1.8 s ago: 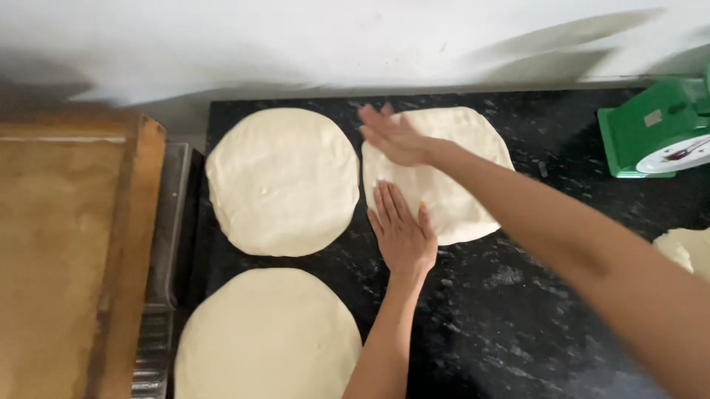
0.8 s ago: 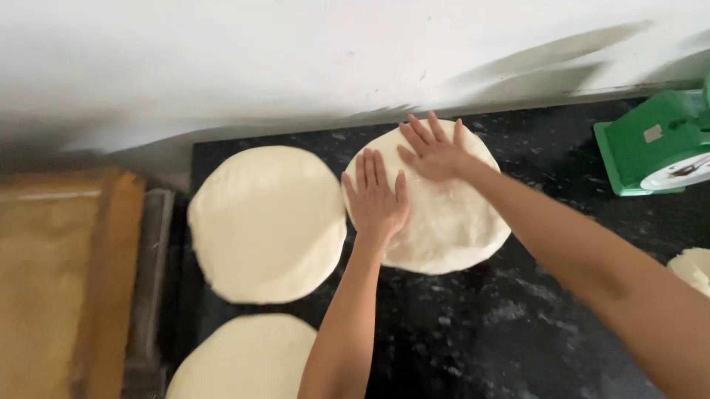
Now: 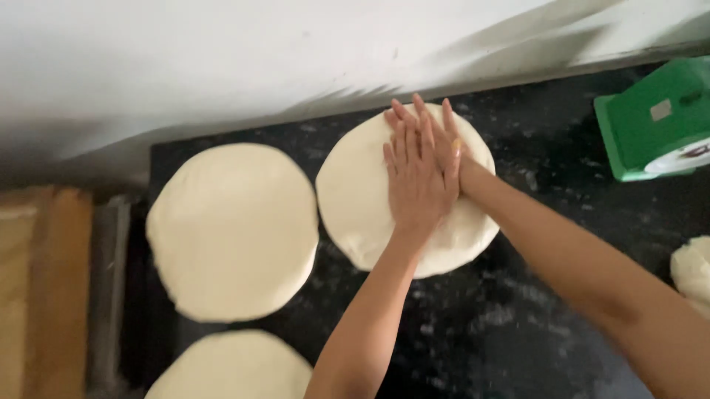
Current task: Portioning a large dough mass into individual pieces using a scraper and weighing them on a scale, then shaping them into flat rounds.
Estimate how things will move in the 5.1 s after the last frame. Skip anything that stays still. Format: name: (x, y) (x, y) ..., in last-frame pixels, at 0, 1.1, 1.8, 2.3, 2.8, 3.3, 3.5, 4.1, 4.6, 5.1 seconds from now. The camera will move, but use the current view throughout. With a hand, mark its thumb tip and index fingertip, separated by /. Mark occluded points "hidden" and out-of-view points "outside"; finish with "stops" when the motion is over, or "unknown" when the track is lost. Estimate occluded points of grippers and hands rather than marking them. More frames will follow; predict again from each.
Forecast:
left hand: (452, 152)/(420, 114) (475, 229)/(436, 185) (414, 224)/(389, 193) (384, 248)/(350, 220) (394, 237)/(350, 217) (386, 210)/(344, 191) (373, 165)/(348, 140) (415, 162)/(389, 125) (426, 196)/(399, 159) (436, 239)/(419, 200)
right hand: (396, 159)/(385, 118) (425, 179)/(424, 138) (430, 174)/(436, 139) (357, 206)/(357, 160) (322, 180)/(320, 143) (349, 161)/(343, 128) (372, 177)/(362, 138) (402, 169)/(390, 133) (417, 174)/(413, 135) (427, 188)/(433, 148)

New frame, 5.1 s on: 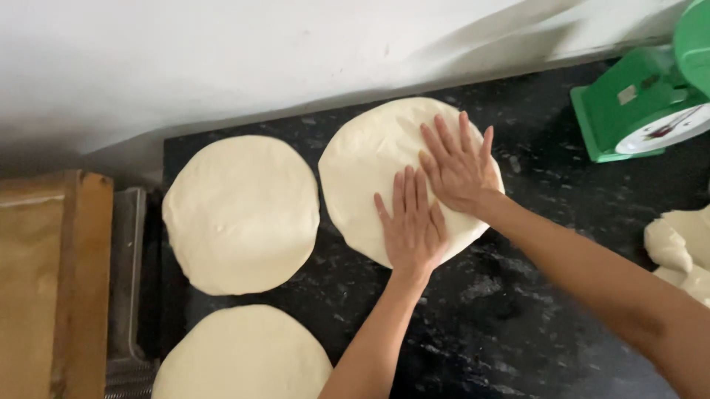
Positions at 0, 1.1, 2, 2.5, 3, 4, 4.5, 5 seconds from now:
yellow-green plastic dough scraper: outside outside outside outside outside outside outside (675, 179)
folded strip of dough: (684, 226) (684, 226) (684, 226) (684, 226) (684, 226) (633, 278) (681, 282) (658, 275)
left hand: (436, 199)/(418, 166) (389, 190)/(359, 168) (413, 102)/(390, 82) (435, 89)/(408, 67) (400, 157)/(377, 134) (639, 244)/(600, 218) (697, 263)/(674, 243) (683, 215)/(657, 189)
right hand: (424, 156)/(426, 121) outside unknown

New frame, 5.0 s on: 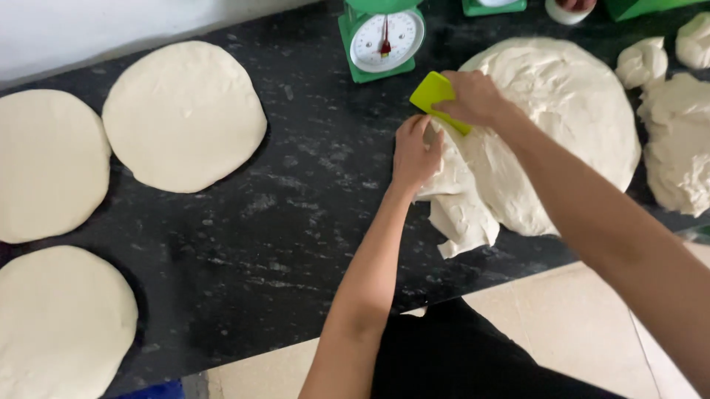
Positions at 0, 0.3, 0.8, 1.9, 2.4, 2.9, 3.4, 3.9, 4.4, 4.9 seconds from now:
yellow-green plastic dough scraper: (440, 101) (401, 166) (476, 139) (423, 182) (404, 242) (441, 220) outside outside outside outside
folded strip of dough: (457, 194) (453, 211) (464, 201) (401, 225) (375, 236) (409, 239) outside outside outside outside
rough lump of dough: (679, 144) (679, 144) (679, 144) (679, 144) (679, 144) (679, 144) (679, 144) (679, 144) outside outside
left hand: (440, 133)/(423, 112) (431, 189)/(419, 178) (461, 175)/(453, 153) (400, 225)/(385, 196) (372, 232)/(362, 205) unknown
right hand: (435, 107)/(438, 81) (407, 170)/(403, 159) (479, 150)/(491, 143) (440, 203)/(444, 197) (397, 245)/(402, 233) (434, 217)/(429, 209) outside outside outside outside

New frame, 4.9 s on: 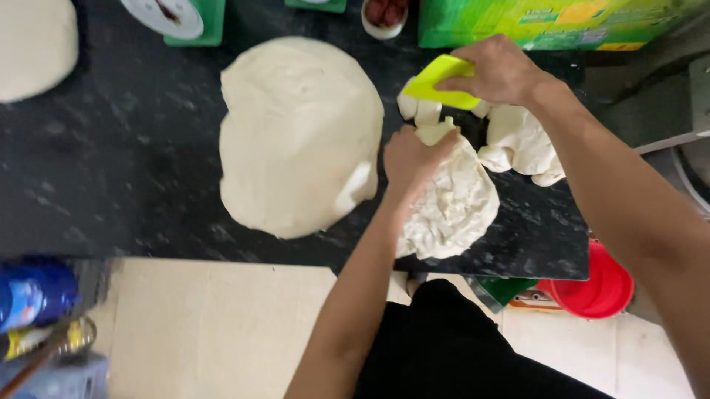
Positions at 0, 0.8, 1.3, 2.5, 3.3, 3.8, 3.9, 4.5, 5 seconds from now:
yellow-green plastic dough scraper: (443, 83) (503, 144) (473, 180) (491, 76) (200, 125) (234, 78) (222, 80) stops
rough lump of dough: (447, 197) (443, 221) (428, 211) (445, 79) (119, 127) (104, 140) (118, 139) (118, 152) (73, 116)
left hand: (459, 134)/(418, 139) (402, 211)/(366, 208) (408, 210)/(387, 208) (437, 33)/(431, 59) (52, 103)/(98, 118) (42, 88)/(74, 97) (62, 84)/(91, 96) (55, 134)/(71, 126) (26, 96)/(59, 84)
right hand: (439, 83)/(451, 59) (505, 142)/(513, 129) (465, 191)/(465, 183) (488, 85)/(491, 69) (156, 102)/(170, 102) (141, 61)/(155, 52) (101, 80)/(123, 73) (128, 120)/(157, 98) (64, 103)/(110, 79)

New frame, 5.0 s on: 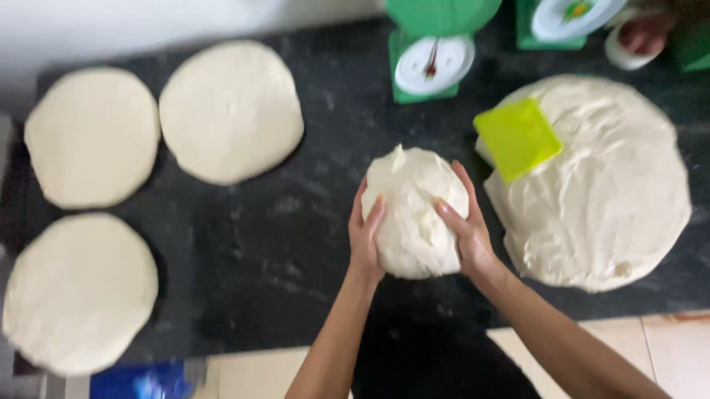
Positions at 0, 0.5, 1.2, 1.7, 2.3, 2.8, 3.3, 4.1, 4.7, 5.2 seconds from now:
yellow-green plastic dough scraper: (518, 139) (518, 139) (518, 139) (511, 163) outside outside outside hidden hidden outside
rough lump of dough: (415, 213) outside outside stops
small knob of dough: outside outside outside outside outside (709, 140) outside outside hidden hidden
left hand: (381, 199)/(375, 175) outside outside (432, 185)/(407, 161) outside outside outside outside outside outside
right hand: (440, 203)/(455, 164) outside (521, 74)/(552, 44) (514, 172)/(541, 161) outside outside outside unknown

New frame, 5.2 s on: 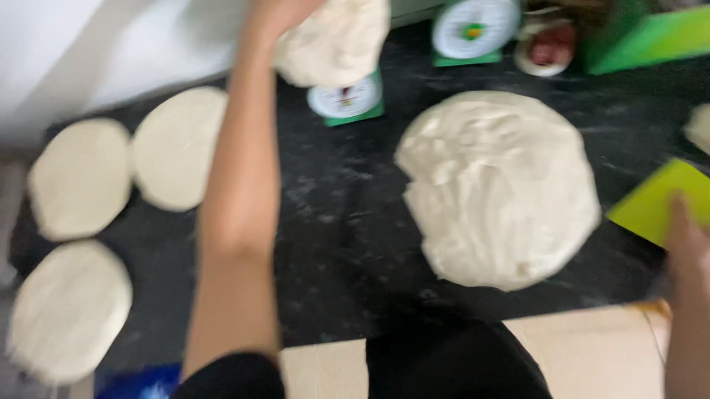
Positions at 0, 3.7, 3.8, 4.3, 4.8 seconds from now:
yellow-green plastic dough scraper: (661, 204) (621, 186) (621, 186) (621, 186) hidden
rough lump of dough: (333, 40) (333, 40) (333, 40) (328, 9) (378, 48)
left hand: (282, 28)/outside (291, 176)/(285, 160) (268, 86)/(272, 76) outside unknown
right hand: (669, 199)/(686, 202) (581, 83)/(593, 75) (446, 44)/(451, 25) outside (375, 33)/(365, 27)

